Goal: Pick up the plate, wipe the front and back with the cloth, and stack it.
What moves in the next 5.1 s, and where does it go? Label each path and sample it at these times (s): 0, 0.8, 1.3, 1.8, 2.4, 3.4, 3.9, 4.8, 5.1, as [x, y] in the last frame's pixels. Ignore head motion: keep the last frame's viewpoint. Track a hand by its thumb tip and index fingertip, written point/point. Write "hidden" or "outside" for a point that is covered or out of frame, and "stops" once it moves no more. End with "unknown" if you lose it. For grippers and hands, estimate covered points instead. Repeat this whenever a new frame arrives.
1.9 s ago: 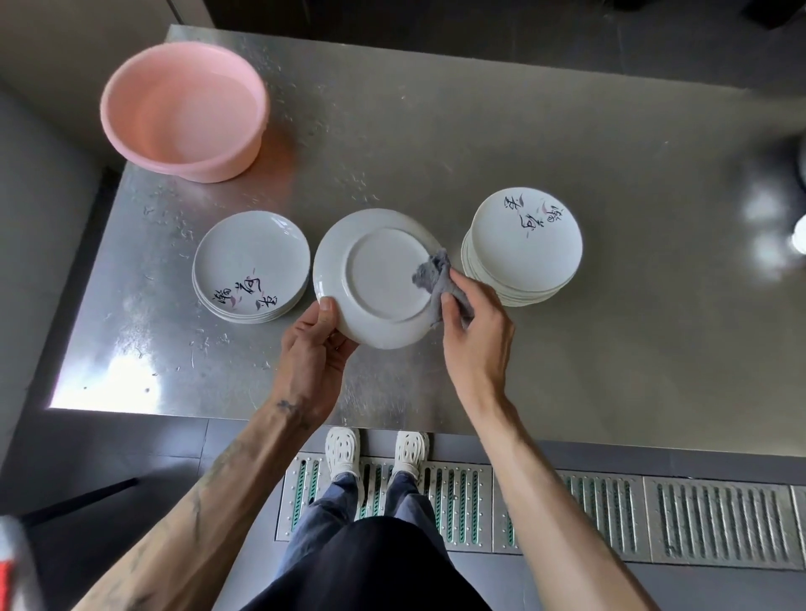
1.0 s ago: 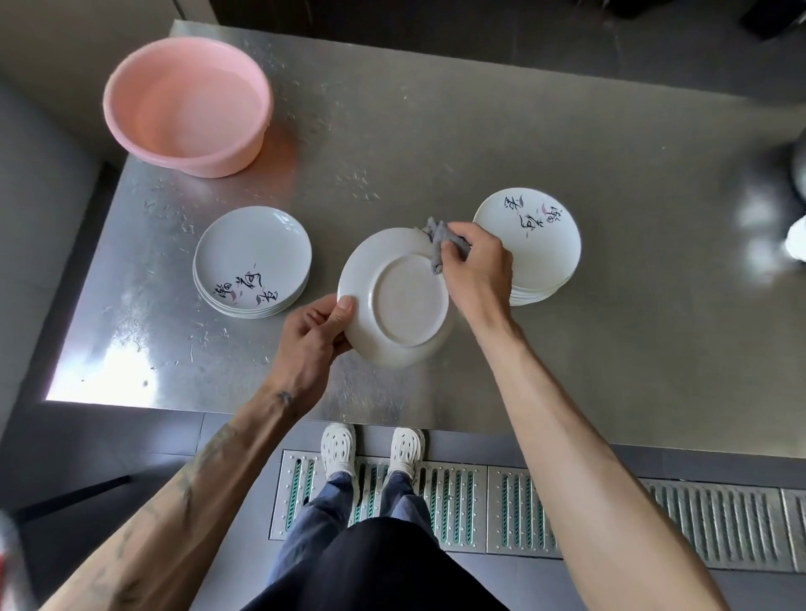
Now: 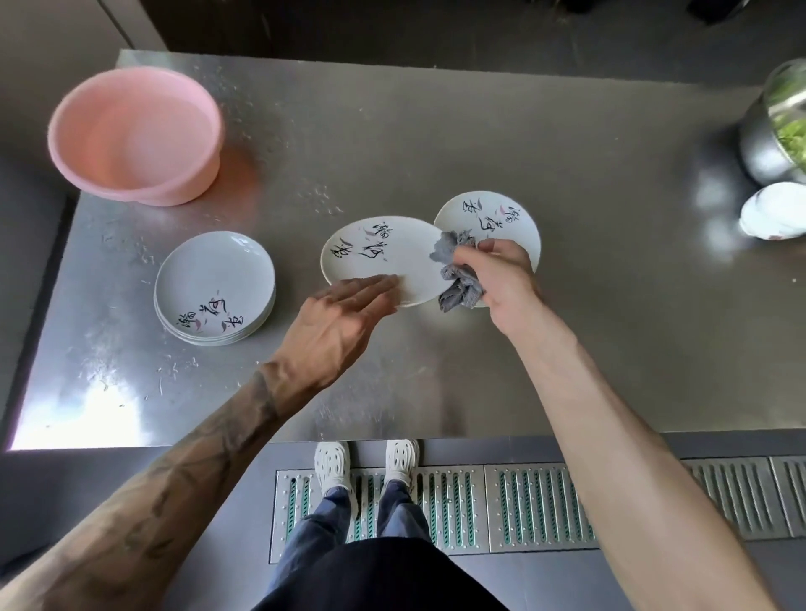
gray cloth: [456, 273] [534, 268] [539, 283] [354, 274] [273, 278] [370, 321] [334, 298] [321, 338] [340, 325]
white plate with calligraphy: [387, 261] [484, 238] [489, 241] [496, 239] stops
white plate with calligraphy: [215, 285] [215, 285] [215, 285] [215, 285] [216, 283] [355, 334] [357, 331] [360, 324] [360, 320]
left hand: [384, 307]/[394, 289] [481, 282]/[433, 218] [479, 288]/[433, 221] [264, 293]/[259, 275] [167, 310]/[160, 297] [352, 371]/[303, 311] [357, 376]/[305, 313] [353, 361]/[305, 315] [358, 366]/[304, 315]
right hand: [452, 256]/[471, 252] [536, 253]/[554, 247] [537, 270]/[557, 257] [354, 270]/[363, 252] [271, 273]/[272, 269] [376, 333]/[373, 315] [344, 312]/[341, 295] [328, 348]/[322, 329] [347, 340]/[340, 320]

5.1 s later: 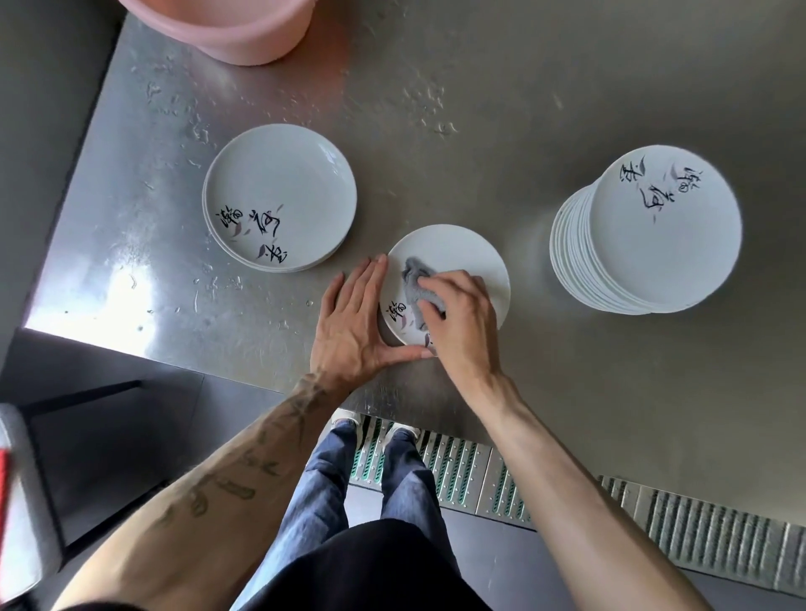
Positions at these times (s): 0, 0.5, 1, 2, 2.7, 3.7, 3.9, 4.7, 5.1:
gray cloth: [419, 287] [422, 306] [414, 256] [416, 311] [410, 302] [437, 228] [473, 255] [509, 323] [458, 279]
white plate with calligraphy: [446, 287] [443, 289] [442, 285] [445, 283] [442, 280] [437, 282] [439, 281] [456, 279] [486, 318]
left hand: [432, 347]/[377, 261] [431, 345]/[375, 260] [432, 344]/[375, 259] [433, 342]/[377, 259] [428, 333]/[374, 259] [430, 340]/[374, 256] [430, 340]/[374, 254] [439, 327]/[451, 303] [459, 306]/[459, 345]
right hand: [424, 309]/[422, 282] [435, 320]/[430, 295] [438, 280]/[426, 253] [428, 329]/[421, 303] [416, 313]/[412, 289] [463, 247]/[451, 227] [488, 277]/[484, 254] [510, 336]/[521, 317] [491, 295]/[491, 248]

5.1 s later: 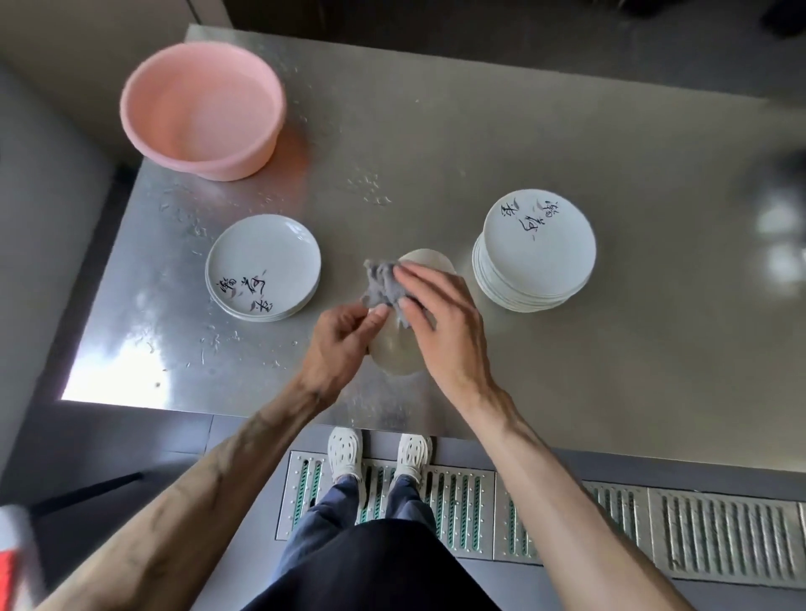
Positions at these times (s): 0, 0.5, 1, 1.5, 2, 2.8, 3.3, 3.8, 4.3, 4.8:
gray cloth: [385, 287] [395, 249] [399, 233] [381, 254] [356, 275] [427, 237] [368, 252] [392, 263] [457, 256] [452, 233]
white plate with calligraphy: [411, 311] [399, 304] [410, 292] [400, 280] [390, 280] [382, 281] [383, 255] [371, 251] [386, 259] [404, 279]
left hand: [390, 305]/[396, 334] [358, 296]/[379, 312] [367, 278]/[386, 299] [353, 280]/[378, 282] [343, 289]/[365, 282] [332, 282]/[358, 284] [332, 268]/[359, 262] [325, 271]/[350, 266] [333, 273]/[356, 262] [357, 282]/[382, 290]
right hand: [410, 295]/[402, 263] [416, 256]/[413, 226] [414, 240]/[409, 212] [395, 281]/[391, 247] [383, 298]/[376, 267] [436, 246]/[430, 226] [369, 297]/[362, 268] [396, 299]/[397, 271] [458, 267]/[464, 245] [452, 232]/[444, 228]

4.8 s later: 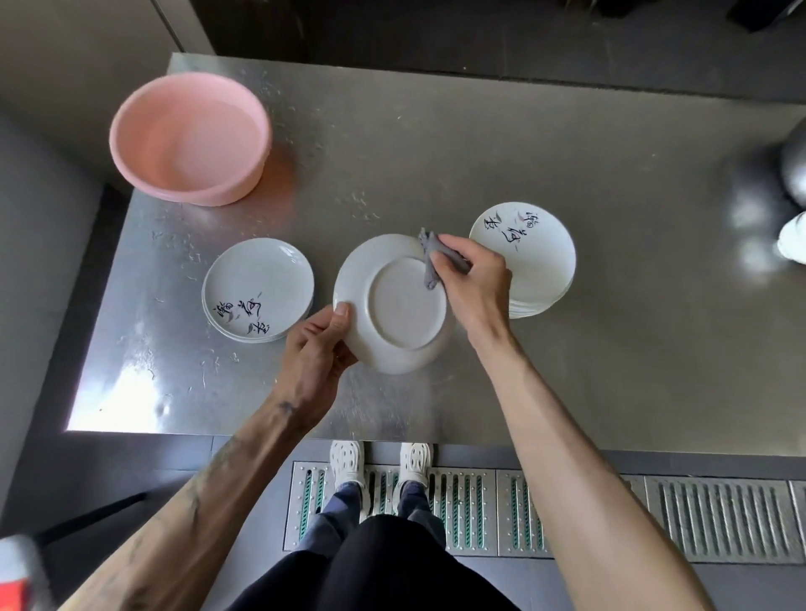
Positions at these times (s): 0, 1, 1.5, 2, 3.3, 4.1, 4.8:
gray cloth: [437, 256] [476, 273] [544, 278] [573, 283] [300, 271] [382, 312] [374, 305]
white plate with calligraphy: [394, 304] [412, 279] [484, 249] [524, 253] stops
white plate with calligraphy: [258, 289] [258, 289] [258, 289] [258, 289] [254, 289] [371, 317] [383, 325]
left hand: [350, 307]/[374, 314] [405, 302]/[403, 298] [471, 292]/[468, 269] [495, 299]/[475, 232] [216, 317]/[209, 303] [328, 334]/[326, 312] [380, 365]/[334, 311]
right hand: [437, 255]/[430, 251] [466, 248]/[471, 249] [540, 268]/[558, 258] [574, 274]/[592, 264] [302, 279]/[308, 278] [379, 316]/[380, 307] [381, 315]/[382, 301]

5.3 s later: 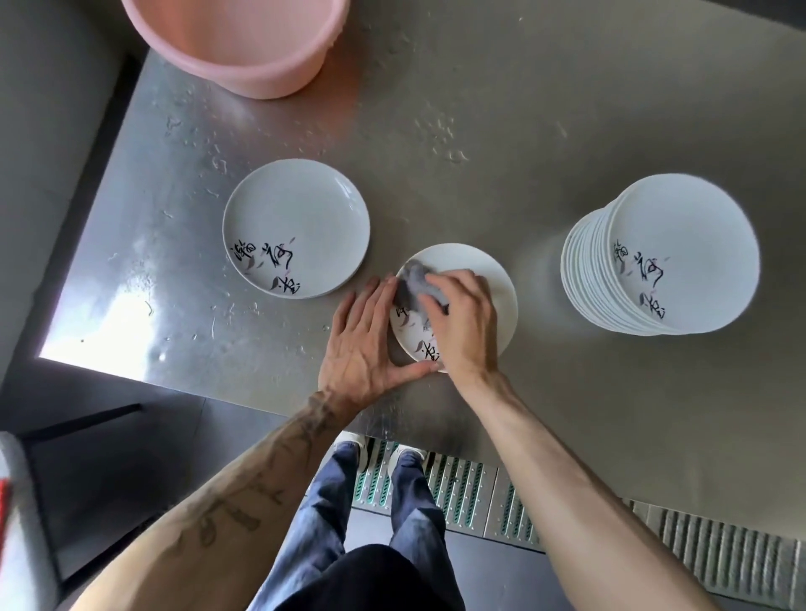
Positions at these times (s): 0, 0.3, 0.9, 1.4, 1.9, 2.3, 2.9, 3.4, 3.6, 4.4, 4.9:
gray cloth: [419, 282] [412, 284] [410, 292] [410, 326] [445, 326] [427, 338] [477, 292] [483, 280] [480, 331] [481, 348] [545, 299]
white plate with calligraphy: [453, 307] [453, 303] [453, 300] [454, 300] [455, 300] [454, 301] [456, 301] [455, 299] [455, 299] [455, 300] [488, 294]
left hand: [440, 361]/[388, 281] [439, 358]/[387, 281] [436, 352]/[387, 277] [436, 352]/[387, 279] [438, 355]/[387, 278] [438, 356]/[387, 279] [438, 355]/[391, 276] [436, 352]/[390, 274] [436, 351]/[389, 274] [445, 370]/[445, 315] [483, 330]/[468, 324]
right hand: [424, 300]/[429, 279] [417, 296]/[420, 274] [414, 306]/[416, 285] [421, 336]/[418, 313] [457, 339]/[460, 317] [443, 353]/[435, 329] [504, 302]/[495, 281] [504, 290]/[498, 268] [487, 343]/[490, 321] [485, 362]/[501, 349] [548, 313]/[566, 293]

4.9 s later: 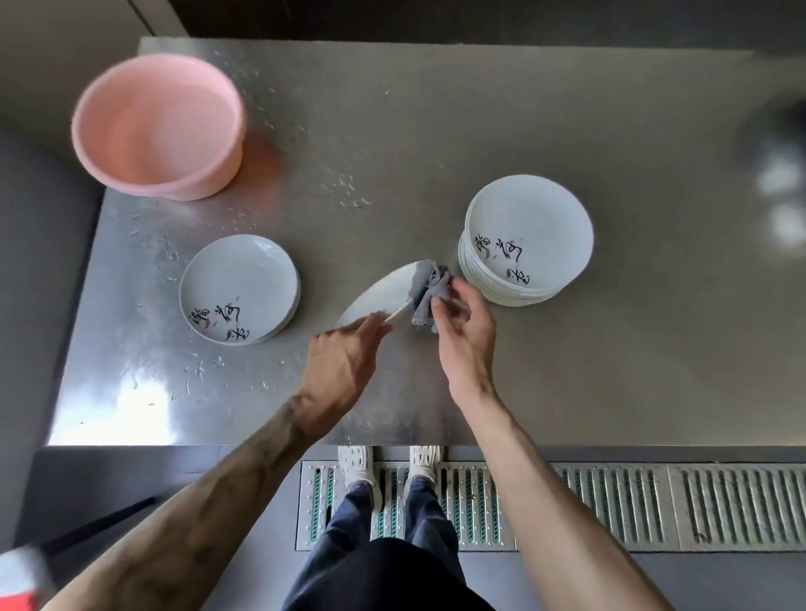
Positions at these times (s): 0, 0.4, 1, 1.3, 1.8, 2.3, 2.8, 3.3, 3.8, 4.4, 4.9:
gray cloth: [431, 291] [404, 265] [454, 288] [416, 233] [444, 266] [402, 273] [345, 297] [431, 258] [393, 298] [346, 290] [420, 284]
white plate with calligraphy: [384, 297] [398, 326] [384, 303] [396, 307] [393, 320] [374, 324] [373, 302] [373, 298] [351, 273] [331, 276] [346, 285]
left hand: [385, 326]/[377, 325] [373, 319]/[387, 346] [335, 311]/[362, 322] [348, 310]/[375, 320] [341, 322]/[371, 332] [321, 327]/[354, 326] [325, 311]/[355, 309] [321, 307]/[351, 305] [301, 293]/[331, 283] [284, 305]/[311, 290] [295, 311]/[325, 297]
right hand: [435, 301]/[446, 282] [425, 273]/[421, 244] [459, 281]/[454, 290] [431, 242]/[423, 217] [455, 271]/[443, 272] [414, 288]/[409, 254] [360, 319]/[352, 285] [432, 264]/[428, 246] [396, 337]/[396, 307] [352, 338]/[343, 304] [422, 296]/[426, 271]

